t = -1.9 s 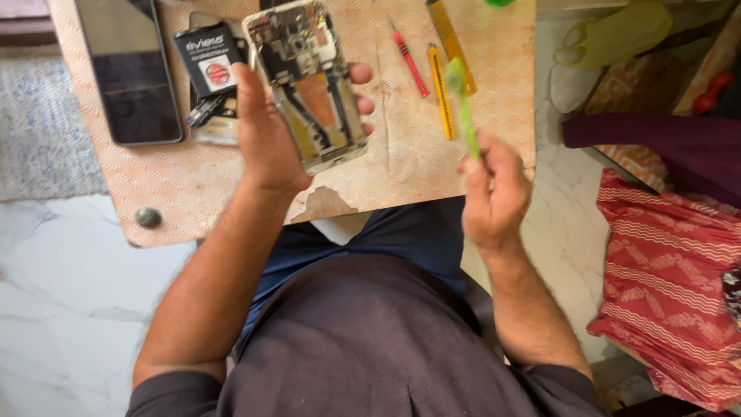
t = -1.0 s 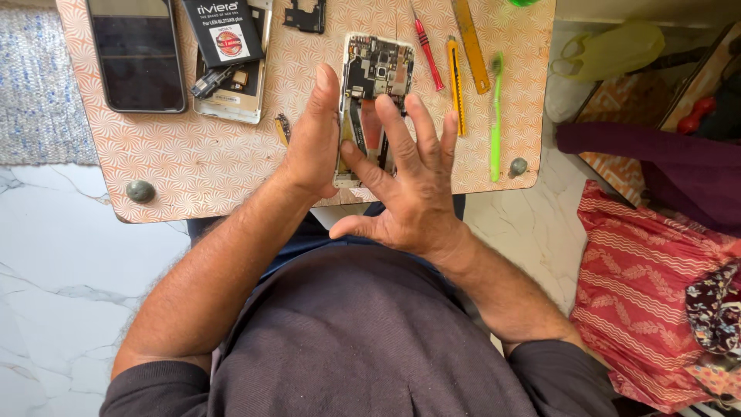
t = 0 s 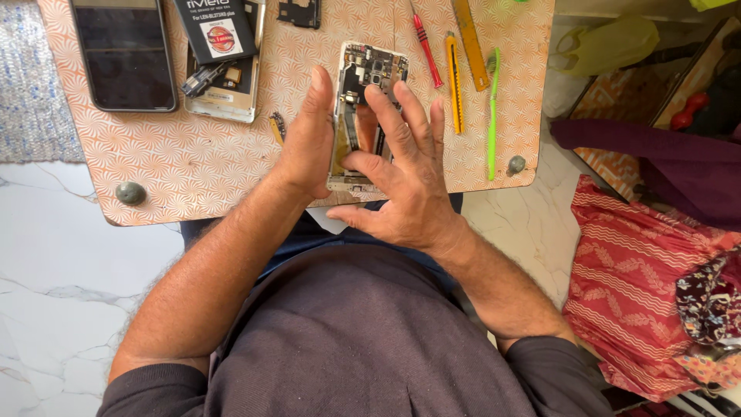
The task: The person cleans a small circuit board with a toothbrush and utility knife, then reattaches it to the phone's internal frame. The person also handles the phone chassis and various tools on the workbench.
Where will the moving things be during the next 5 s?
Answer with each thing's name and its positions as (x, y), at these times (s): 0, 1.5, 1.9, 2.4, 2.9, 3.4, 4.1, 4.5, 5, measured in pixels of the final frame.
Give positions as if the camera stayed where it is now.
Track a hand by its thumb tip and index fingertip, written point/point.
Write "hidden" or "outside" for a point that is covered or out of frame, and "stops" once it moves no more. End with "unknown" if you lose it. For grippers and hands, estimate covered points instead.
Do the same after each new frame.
opened phone chassis with exposed motherboard: (366, 114) (356, 99) (356, 99) (362, 97) (368, 100) (371, 99) (383, 86) (377, 84) (367, 82)
green toothbrush: (492, 114) (492, 114) (492, 114) (492, 114) (492, 114) (492, 114) (458, 141) (447, 136) (439, 132)
left hand: (313, 74)/(384, 83) (306, 53)/(379, 65) (306, 56)/(381, 68) (329, 66)/(385, 87) (354, 70)/(387, 95) (372, 114)/(382, 82) (372, 116)/(386, 89) (384, 158)/(386, 122) (377, 152)/(376, 125)
right hand: (324, 214)/(346, 164) (392, 150)/(393, 132) (389, 158)/(395, 138) (391, 150)/(398, 129) (401, 148)/(403, 132) (401, 159)/(404, 140) (427, 166)/(440, 131) (408, 146)/(412, 122) (399, 146)/(404, 122)

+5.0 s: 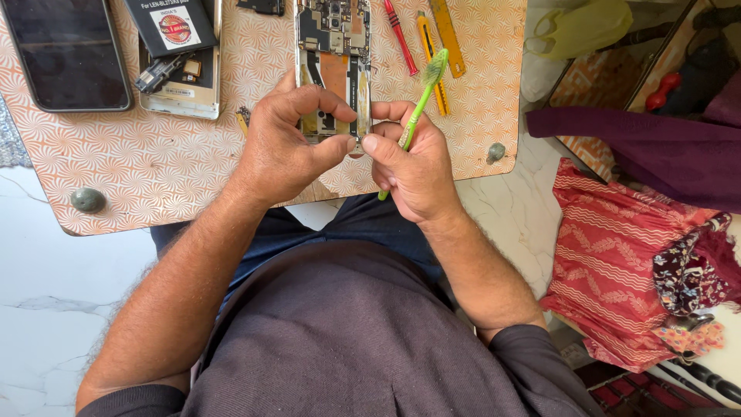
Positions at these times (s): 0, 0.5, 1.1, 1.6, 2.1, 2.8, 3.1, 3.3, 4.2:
opened phone chassis with exposed motherboard: (333, 72) (333, 75) (342, 81) (344, 83) (349, 87) (347, 84) (344, 79) (342, 76) (335, 70)
green toothbrush: (413, 123) (432, 143) (442, 123) (437, 119) (438, 121) (431, 117) (426, 117) (424, 117) (419, 108)
left hand: (349, 146)/(346, 118) (345, 131)/(345, 121) (354, 136)/(355, 128) (355, 136)/(356, 128) (360, 143)/(360, 135) (353, 140)/(356, 132) (351, 139)/(354, 130) (350, 137)/(351, 127) (341, 133)/(345, 123)
right hand: (372, 139)/(376, 113) (419, 146)/(427, 117) (429, 130)/(416, 122) (430, 123)/(414, 118) (434, 119)/(416, 120) (429, 118)/(410, 119) (421, 120)/(406, 119) (419, 118)/(403, 119) (414, 113)/(400, 114)

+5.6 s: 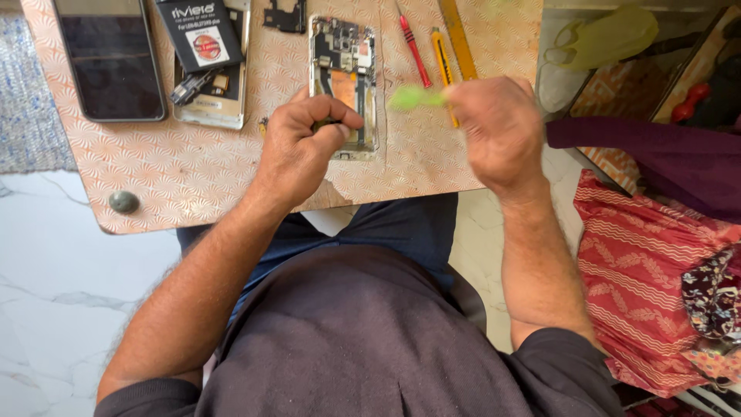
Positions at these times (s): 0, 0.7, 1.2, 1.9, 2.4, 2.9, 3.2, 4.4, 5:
opened phone chassis with exposed motherboard: (344, 86) (347, 86) (348, 103) stops
green toothbrush: (454, 98) (489, 90) (488, 95) (488, 95) (488, 95) (488, 95) (488, 95) (618, 12) outside
small circuit board: (263, 125) (263, 125) (264, 134) (289, 136) (373, 128) (413, 117) (420, 123) (420, 138) (420, 138)
left hand: (340, 129)/(355, 125) (340, 137)/(318, 64) (265, 148)/(249, 132) (261, 154)/(246, 132) (374, 125)/(374, 120) (425, 113)/(428, 104) (433, 121)/(436, 110) outside outside
right hand: (452, 102)/(449, 92) (476, 92)/(488, 76) (317, 140)/(311, 130) (289, 132)/(288, 124) (444, 126)/(445, 116) (554, 66)/(583, 44) (526, 84)/(541, 69) (671, 34)/outside (647, 15)/outside

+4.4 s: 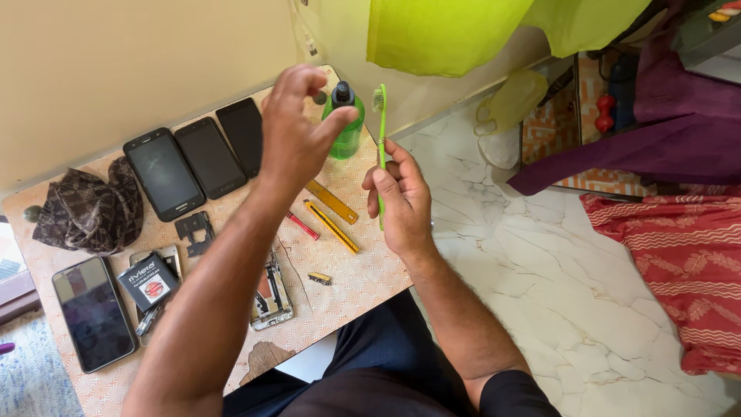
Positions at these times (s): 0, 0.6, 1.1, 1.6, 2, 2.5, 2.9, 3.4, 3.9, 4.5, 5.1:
green toothbrush: (382, 153) (364, 148) (358, 147) (382, 197) (373, 272) (373, 281) (311, 315) (321, 279) (296, 297) (294, 300) (303, 293)
small circuit board: (320, 278) (320, 278) (320, 278) (320, 278) (320, 278) (317, 272) (264, 259) (249, 280) (250, 296) stops
left hand: (351, 106)/(322, 85) (341, 65)/(361, 64) (347, 65)/(368, 70) (302, 197)/(299, 177) (301, 301)/(305, 284) (306, 281)/(300, 284) (253, 274)/(246, 284) (224, 300)/(219, 306) (222, 315)/(221, 310) stops
right hand: (378, 172)/(379, 143) (365, 166)/(369, 131) (357, 164)/(361, 129) (386, 216)/(371, 194) (365, 294)/(353, 278) (361, 312)/(352, 288) (288, 343)/(267, 326) (294, 325)/(283, 299) (273, 326)/(241, 318) (275, 317)/(242, 309) (282, 318)/(257, 308)

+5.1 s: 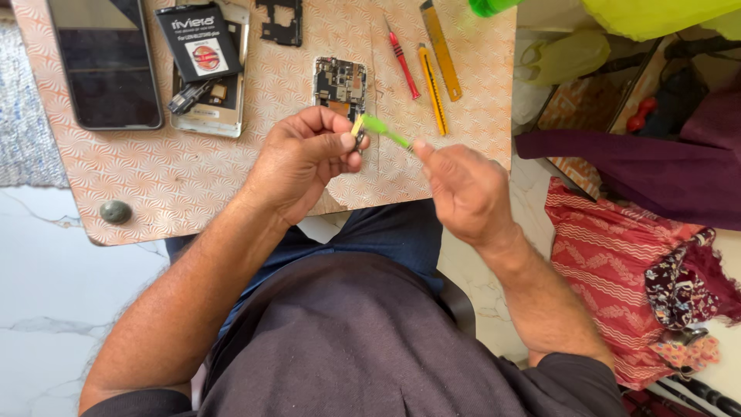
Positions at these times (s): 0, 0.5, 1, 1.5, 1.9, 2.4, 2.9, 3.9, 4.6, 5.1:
green toothbrush: (421, 152) (411, 142) (429, 165) (438, 152) (429, 143) (430, 139) (424, 143) (429, 135) (423, 143) (435, 125)
small circuit board: (359, 132) (366, 148) (362, 162) (364, 152) (357, 146) (361, 138) (360, 141) (360, 130) stops
left hand: (350, 131)/(351, 125) (359, 155)/(367, 122) (359, 152)/(375, 136) (357, 143)/(377, 126) (352, 132)/(372, 112) (354, 132)/(373, 110) (354, 132)/(372, 109) (364, 138)/(350, 86) (360, 139)/(315, 54) (364, 139)/(327, 62)
right hand: (431, 168)/(420, 145) (409, 161)/(413, 129) (437, 174)/(423, 156) (445, 169)/(426, 148) (436, 157)/(421, 139) (434, 151)/(424, 133) (431, 152)/(422, 132) (437, 151)/(421, 129) (440, 150)/(422, 132) (441, 143)/(433, 119)

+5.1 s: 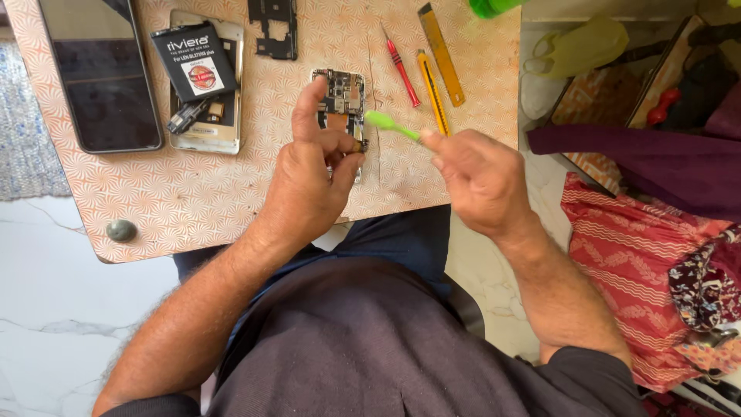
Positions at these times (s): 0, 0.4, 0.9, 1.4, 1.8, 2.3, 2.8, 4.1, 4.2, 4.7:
green toothbrush: (428, 141) (423, 127) (410, 124) (403, 107) (393, 137) (379, 156) (424, 137) (403, 129) (401, 132) (389, 141)
small circuit board: (360, 146) (378, 160) (379, 157) (362, 120) (358, 107) (351, 109) (344, 123) (341, 129) (340, 129) (345, 123)
left hand: (357, 156)/(316, 82) (378, 164)/(373, 135) (374, 159)/(379, 137) (362, 126)/(363, 109) (360, 114)/(351, 86) (349, 111)/(349, 91) (333, 119)/(349, 97) (338, 120)/(353, 103) (334, 117)/(349, 100) (340, 119)/(351, 101)
right hand: (436, 159)/(426, 136) (391, 160)/(384, 147) (387, 150)/(383, 144) (375, 133)/(375, 121) (368, 128)/(382, 121) (354, 134)/(371, 124) (428, 153)/(418, 128) (414, 146)/(398, 117) (414, 151)/(395, 123) (418, 149)/(380, 128)

